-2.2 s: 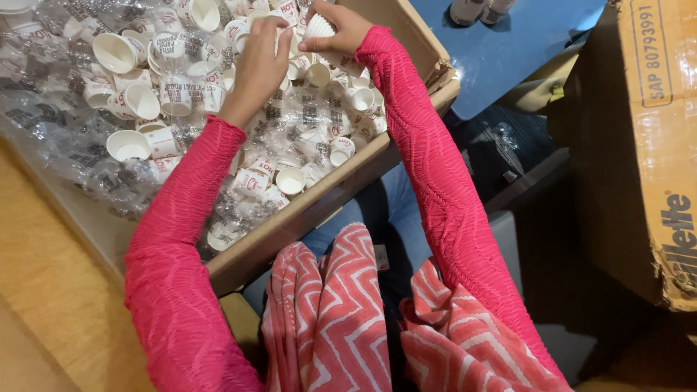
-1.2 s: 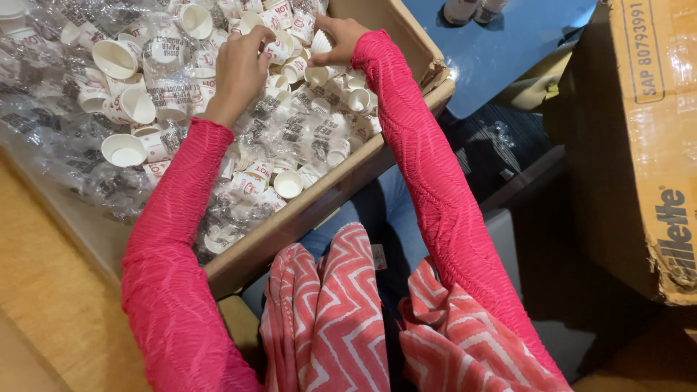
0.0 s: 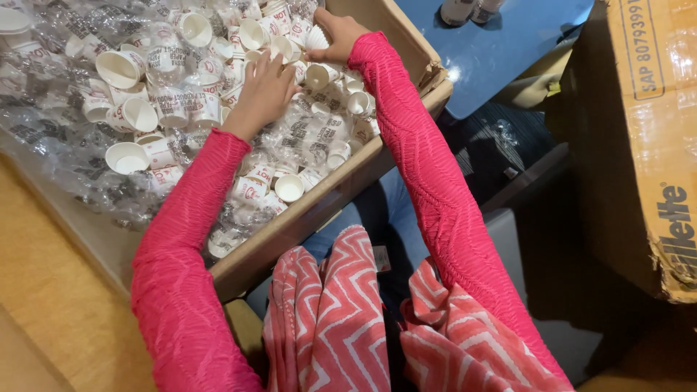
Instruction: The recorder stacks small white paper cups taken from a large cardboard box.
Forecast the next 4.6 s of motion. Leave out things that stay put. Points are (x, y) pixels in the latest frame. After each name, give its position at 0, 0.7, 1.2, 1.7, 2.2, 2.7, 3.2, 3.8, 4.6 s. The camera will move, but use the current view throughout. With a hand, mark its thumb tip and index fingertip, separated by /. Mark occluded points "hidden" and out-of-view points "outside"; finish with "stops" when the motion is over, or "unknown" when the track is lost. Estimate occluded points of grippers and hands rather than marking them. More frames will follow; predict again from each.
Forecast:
stack of white paper cups: (317, 39) (312, 50) (312, 41) (318, 37) (319, 39) (316, 45) (315, 57) (316, 50) (308, 45)
white paper cup with red print: (294, 71) (293, 51) hidden hidden hidden hidden hidden hidden hidden
white paper cup with red print: (318, 76) (318, 76) (318, 76) (318, 76) (315, 73) (295, 39) (300, 55) hidden hidden
white paper cup with red print: hidden hidden hidden (258, 59) (258, 59) (258, 59) (258, 59) (271, 49) (291, 42)
left hand: (298, 87)/(292, 65) (286, 43)/(287, 36) (295, 37)/(293, 29) (329, 109)/(311, 109) (320, 88)/(317, 76) (286, 47)/(285, 35) (304, 51)/(308, 43) (277, 57)/(269, 44) (285, 50)/(281, 31)
right hand: (307, 60)/(315, 22) (309, 79)/(288, 12) (307, 71)/(300, 23) (313, 62)/(312, 15) (313, 62)/(315, 18) (315, 74)/(311, 21) (317, 82)/(305, 38) (314, 76)/(313, 32) (307, 70)/(300, 26)

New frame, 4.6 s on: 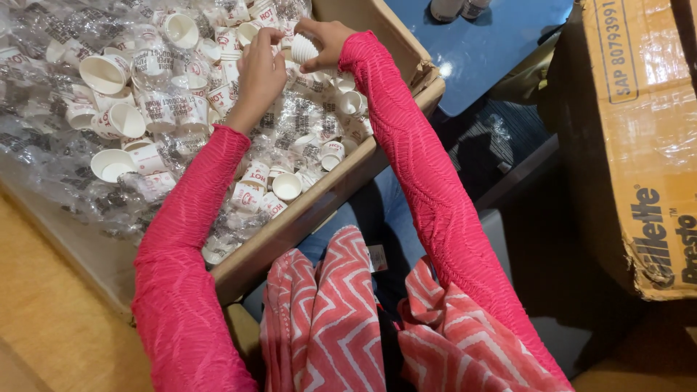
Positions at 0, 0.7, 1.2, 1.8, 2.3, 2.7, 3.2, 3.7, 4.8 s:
white paper cup with red print: hidden hidden hidden hidden hidden hidden (229, 44) (269, 33) (269, 40)
left hand: (279, 54)/(275, 35) (276, 55)/(260, 28) (275, 47)/(268, 20) (278, 40)/(286, 33) (243, 71)/(236, 55) (231, 78)/(215, 62) (256, 81)/(233, 58) (263, 56)/(265, 9) (279, 42)/(271, 11)
right hand: (302, 73)/(294, 29) (302, 74)/(299, 27) (298, 78)/(273, 11) (296, 71)/(274, 22) (299, 68)/(293, 27) (301, 69)/(295, 29) (300, 68)/(295, 29) (294, 77)/(279, 31) (297, 76)/(275, 24)

